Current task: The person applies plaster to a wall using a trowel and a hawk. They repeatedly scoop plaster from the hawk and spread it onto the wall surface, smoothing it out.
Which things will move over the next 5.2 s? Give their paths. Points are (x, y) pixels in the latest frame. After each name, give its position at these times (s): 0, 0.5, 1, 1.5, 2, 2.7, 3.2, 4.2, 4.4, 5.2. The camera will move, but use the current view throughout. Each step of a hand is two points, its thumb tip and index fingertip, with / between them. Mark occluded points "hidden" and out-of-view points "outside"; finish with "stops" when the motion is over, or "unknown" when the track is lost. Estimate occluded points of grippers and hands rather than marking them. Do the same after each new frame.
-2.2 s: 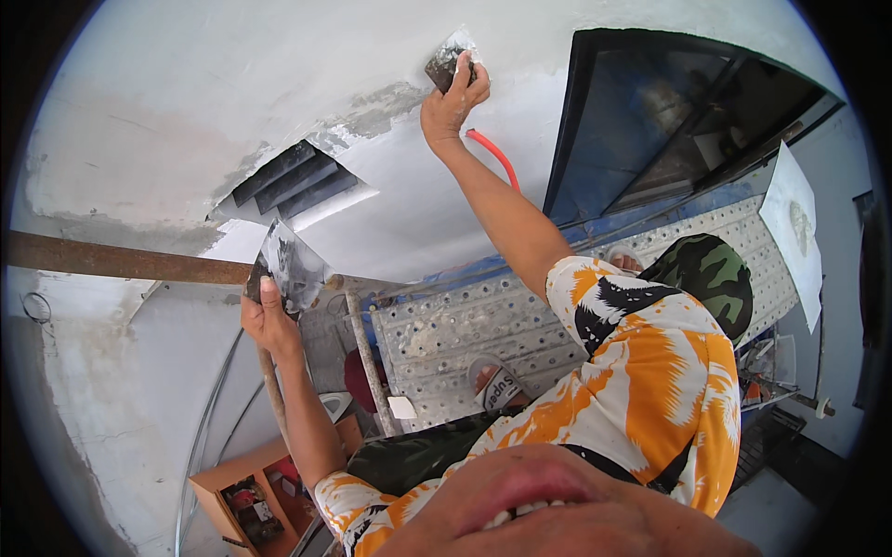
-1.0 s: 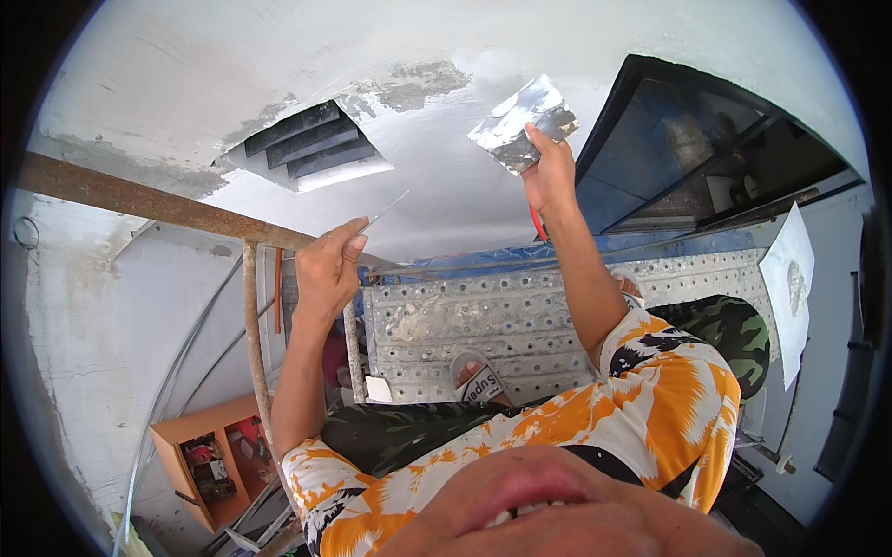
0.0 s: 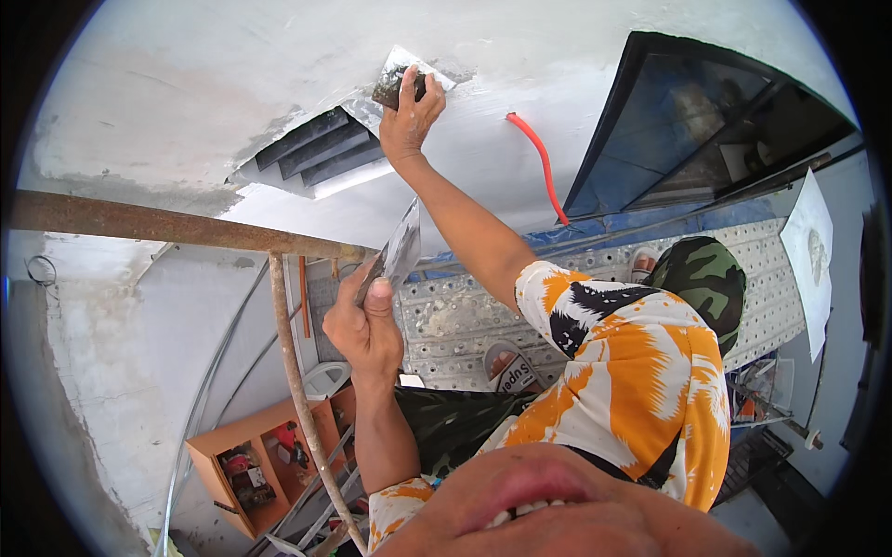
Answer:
metal plastering scraper with dark grip: (396, 253) (408, 260) (400, 273) (404, 259) (412, 256) (386, 279) (388, 264) (305, 252) (294, 259) (376, 208)
metal plastering scraper with dark grip: (408, 79) (515, 40) (525, 83) (430, 67) (444, 85) (378, 92) (497, 53) (310, 89) (376, 65) (543, 190)
left hand: (381, 279)/(373, 260) (392, 291)/(383, 264) (385, 302)/(376, 278) (386, 284)/(378, 267) (396, 286)/(385, 264) (372, 310)/(364, 288) (371, 295)/(364, 271) (257, 282)/(263, 253) (252, 291)/(254, 260) (328, 204)/(344, 180)
right hand: (400, 102)/(412, 69) (492, 55)/(529, 37) (506, 83)/(535, 67) (423, 92)/(431, 54) (442, 104)/(438, 73) (383, 114)/(373, 77) (479, 73)/(507, 48) (332, 104)/(305, 102) (398, 76)/(365, 76) (575, 180)/(548, 174)

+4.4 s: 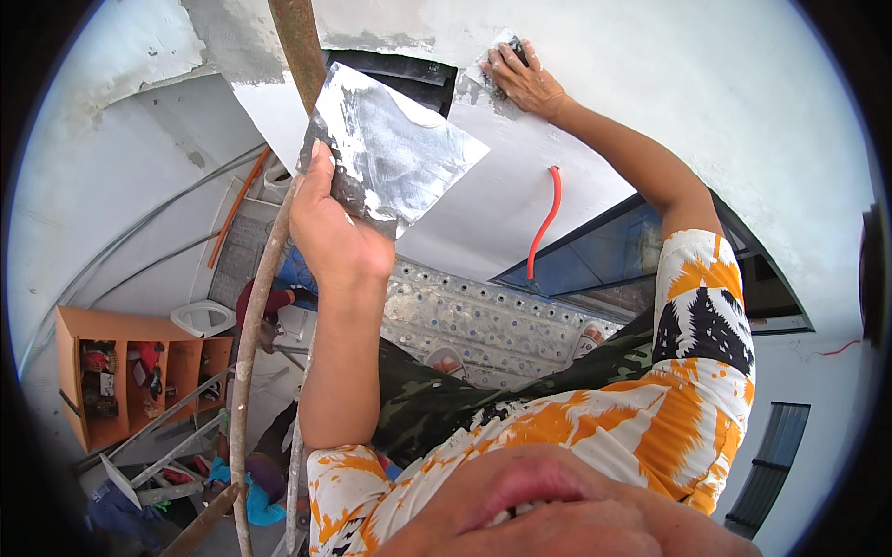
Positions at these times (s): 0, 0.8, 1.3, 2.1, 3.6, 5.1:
metal plastering scraper with dark grip: (387, 150) (475, 164) (480, 165) (615, 207) (622, 195) (666, 256)
metal plastering scraper with dark grip: (499, 63) (561, 237) (721, 170) (640, 276) (716, 389) (711, 397)
left hand: (317, 149)/(336, 122) (443, 131)/(463, 124) (465, 135)/(479, 115) (616, 186)/(621, 184) (631, 176)/(628, 179) (672, 235)/(673, 238)
right hand: (507, 83)/(485, 63) (590, 243)/(570, 228) (704, 177)/(724, 168) (646, 281)/(635, 276) (715, 397)/(716, 391) (714, 402)/(715, 398)

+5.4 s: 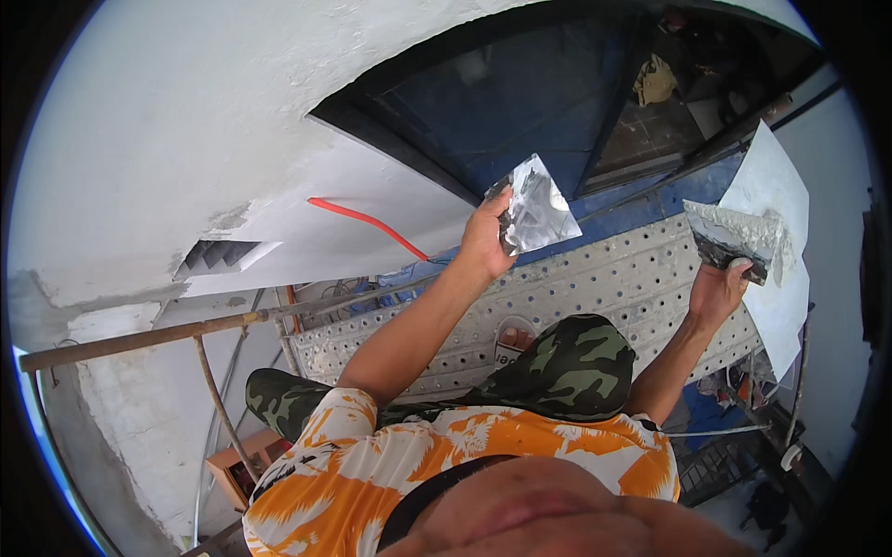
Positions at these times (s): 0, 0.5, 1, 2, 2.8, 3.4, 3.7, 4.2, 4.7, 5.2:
metal plastering scraper with dark grip: (532, 207) (460, 201) (242, 204) (200, 310) (186, 369) (209, 370) (212, 368) (198, 374) (188, 396) (206, 378)
metal plastering scraper with dark grip: (730, 241) (498, 194) (390, 155) (274, 299) (243, 251) (217, 360) (221, 359) (213, 326) (239, 286) (213, 225)
left hand: (506, 189)/(525, 190) (426, 191)/(442, 180) (216, 225)/(221, 209) (198, 333)/(210, 315) (179, 387)/(178, 378) (194, 375)/(195, 368) (197, 373)/(197, 365) (189, 387)/(188, 381) (180, 420)/(178, 409) (197, 392)/(199, 386)
right hand: (746, 265)/(746, 234) (520, 197)/(473, 189) (393, 142)/(386, 145) (265, 276)/(264, 282) (238, 252)/(241, 239) (221, 339)/(213, 361) (224, 338)/(223, 358) (217, 326)/(207, 330) (232, 275)/(232, 276) (222, 230)/(214, 229)

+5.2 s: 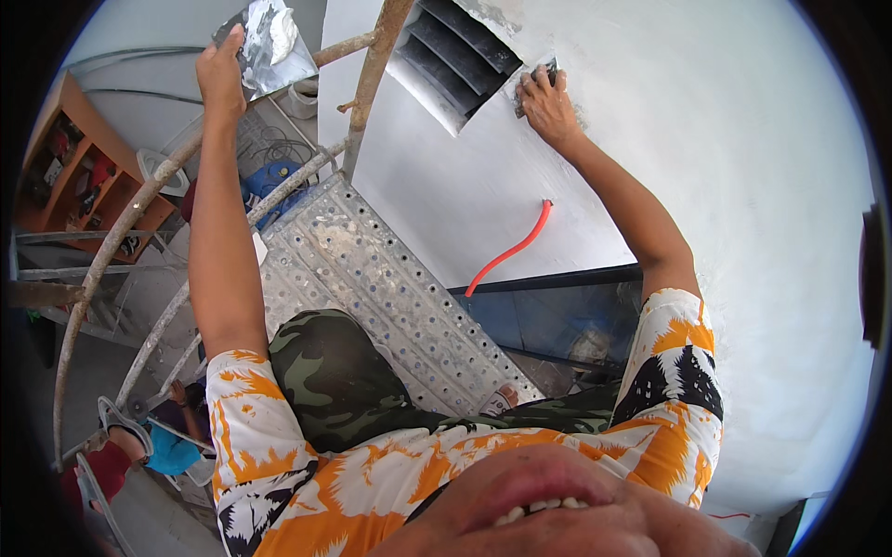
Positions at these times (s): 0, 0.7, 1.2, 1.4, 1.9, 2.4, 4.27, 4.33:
metal plastering scraper with dark grip: (266, 46) (287, 63) (283, 70) (278, 71) (273, 53) (382, 104) (435, 196) (434, 196)
metal plastering scraper with dark grip: (537, 86) (546, 88) (549, 81) (570, 113) (549, 95) (585, 165) (514, 244) (521, 243)
left hand: (237, 29)/(243, 30) (247, 27)/(258, 25) (245, 25)/(258, 21) (238, 29)/(251, 24) (233, 28)/(239, 27) (343, 87)/(360, 79) (392, 167)/(396, 176) (399, 167)/(401, 181)
right hand: (531, 99)/(526, 82) (539, 106)/(536, 89) (546, 95)/(533, 77) (565, 128)/(554, 104) (546, 107)/(539, 87) (583, 186)/(572, 168) (525, 240)/(510, 241) (530, 234)/(518, 232)

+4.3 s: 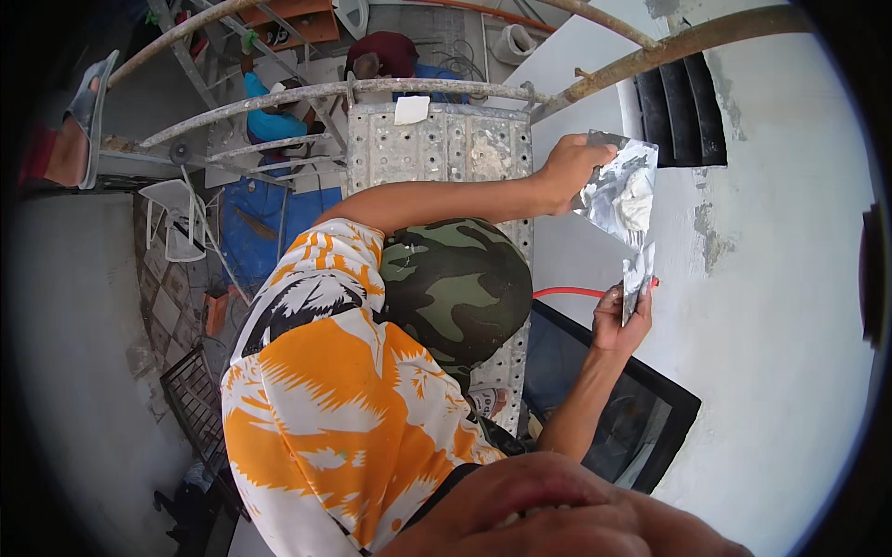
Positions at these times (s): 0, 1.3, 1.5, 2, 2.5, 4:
metal plastering scraper with dark grip: (617, 188) outside outside outside outside outside
metal plastering scraper with dark grip: (637, 283) (663, 221) (671, 226) (677, 224) (680, 231) (741, 139)
left hand: (612, 144)/(602, 155) outside outside outside outside outside
right hand: (649, 282)/(642, 272) (670, 237)/(664, 213) (678, 241)/(675, 221) (686, 241)/(683, 220) (686, 245)/(685, 230) (736, 149)/(735, 129)

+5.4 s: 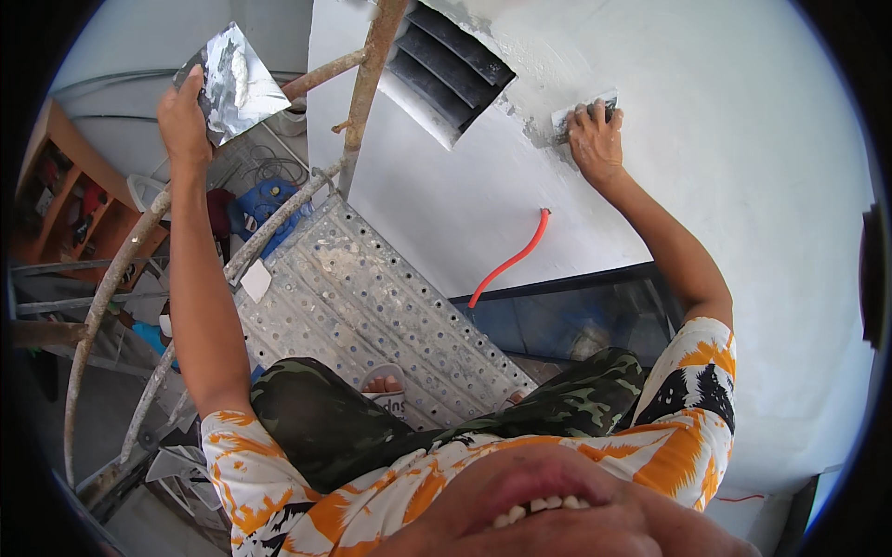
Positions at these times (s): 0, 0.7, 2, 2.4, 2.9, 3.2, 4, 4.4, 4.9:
metal plastering scraper with dark grip: (233, 85) (218, 87) (373, 86) (480, 148) (442, 113) (427, 108) (400, 107) (489, 169) (564, 219)
metal plastering scraper with dark grip: (584, 116) (595, 133) (596, 141) (548, 193) (569, 159) (567, 160) (588, 162) (611, 155) (629, 152)
left hand: (196, 69)/(204, 75) (178, 79)/(188, 72) (322, 82)/(340, 72) (444, 122)/(465, 122) (403, 96)/(423, 92) (386, 90)/(404, 85) (359, 76)/(385, 71) (442, 131)/(485, 120) (540, 180)/(562, 177)
right hand: (574, 125)/(569, 103) (587, 145)/(588, 123) (606, 166)/(589, 144) (558, 206)/(546, 172) (584, 167)/(566, 149) (589, 163)/(566, 153) (605, 169)/(585, 152) (638, 173)/(613, 146) (658, 179)/(618, 139)

